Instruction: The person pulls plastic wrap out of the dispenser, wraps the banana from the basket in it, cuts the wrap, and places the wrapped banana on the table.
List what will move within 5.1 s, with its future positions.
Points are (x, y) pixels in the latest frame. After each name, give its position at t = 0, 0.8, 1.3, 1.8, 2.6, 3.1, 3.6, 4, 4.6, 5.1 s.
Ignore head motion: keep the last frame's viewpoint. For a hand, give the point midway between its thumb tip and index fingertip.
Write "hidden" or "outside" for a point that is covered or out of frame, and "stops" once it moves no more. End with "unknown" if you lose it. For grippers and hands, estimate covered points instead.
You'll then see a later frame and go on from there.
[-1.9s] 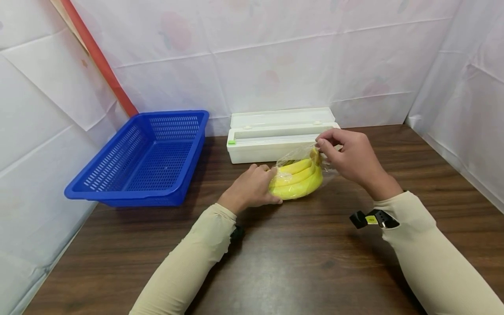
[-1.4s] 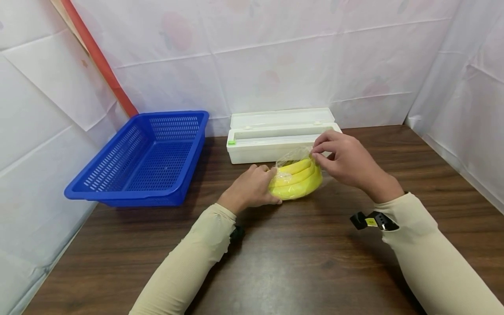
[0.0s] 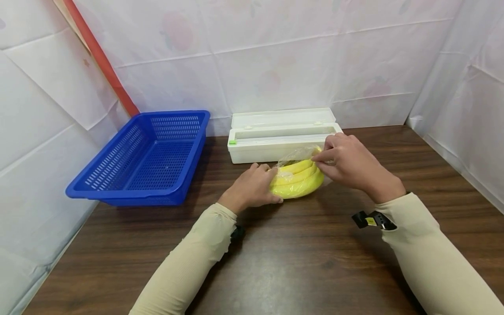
right hand: (309, 163) (322, 151) (326, 161) (323, 178) (323, 179) (323, 176) (320, 175) (318, 168) (317, 167) (309, 167)

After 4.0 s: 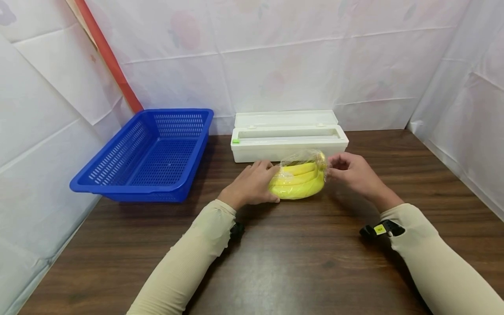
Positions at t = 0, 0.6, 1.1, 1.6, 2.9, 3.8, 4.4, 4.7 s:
left hand: (275, 183) (274, 183) (275, 184) (274, 182) (276, 165) (275, 166) (274, 174) (273, 175)
right hand: (320, 169) (319, 168) (311, 167) (313, 170) (308, 177) (307, 175) (304, 178) (303, 181)

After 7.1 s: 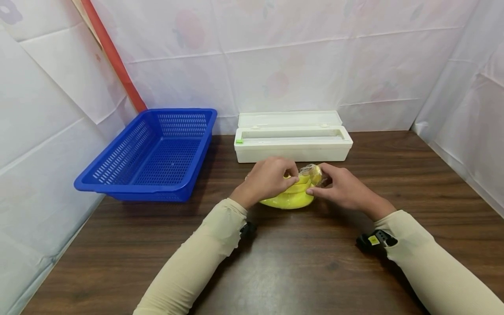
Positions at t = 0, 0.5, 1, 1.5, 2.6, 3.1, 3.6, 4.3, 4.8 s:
left hand: (291, 180) (293, 178) (288, 176) (296, 184) (296, 175) (272, 166) (256, 174) (269, 186) unknown
right hand: (303, 184) (301, 186) (300, 186) (301, 187) (304, 184) (306, 178) (309, 173) (309, 174) unknown

